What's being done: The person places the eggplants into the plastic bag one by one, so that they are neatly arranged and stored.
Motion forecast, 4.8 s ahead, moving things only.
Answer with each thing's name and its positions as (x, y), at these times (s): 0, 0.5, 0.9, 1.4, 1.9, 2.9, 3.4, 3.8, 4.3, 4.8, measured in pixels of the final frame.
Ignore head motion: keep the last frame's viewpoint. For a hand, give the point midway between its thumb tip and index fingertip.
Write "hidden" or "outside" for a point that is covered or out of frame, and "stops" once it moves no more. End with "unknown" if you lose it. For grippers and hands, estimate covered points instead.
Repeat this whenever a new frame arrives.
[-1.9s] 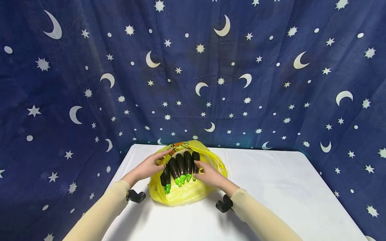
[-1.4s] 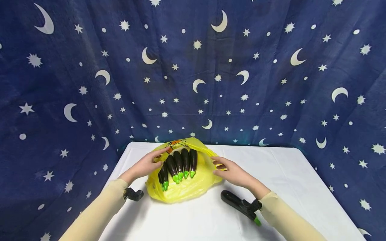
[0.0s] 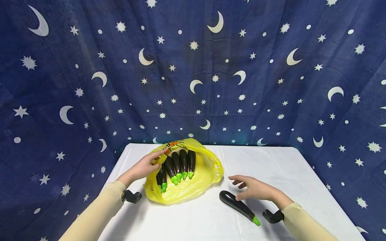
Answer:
right hand: (234, 189) (236, 192) (238, 193) (240, 198) (239, 201) (241, 204) stops

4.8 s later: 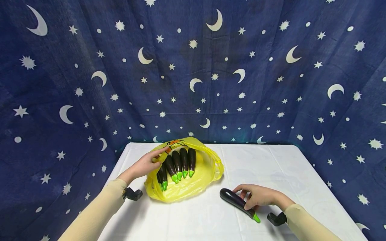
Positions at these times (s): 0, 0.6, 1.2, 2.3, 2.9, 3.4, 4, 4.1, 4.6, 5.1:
dark purple eggplant with green stem: (239, 204) (239, 204) (239, 203) (239, 201) (237, 195) (232, 188) (222, 181) (219, 179) (212, 173) (205, 167)
right hand: (242, 203) (242, 203) (242, 203) (241, 200) (239, 194) (234, 187) (224, 181) (222, 179) (214, 172) (207, 166)

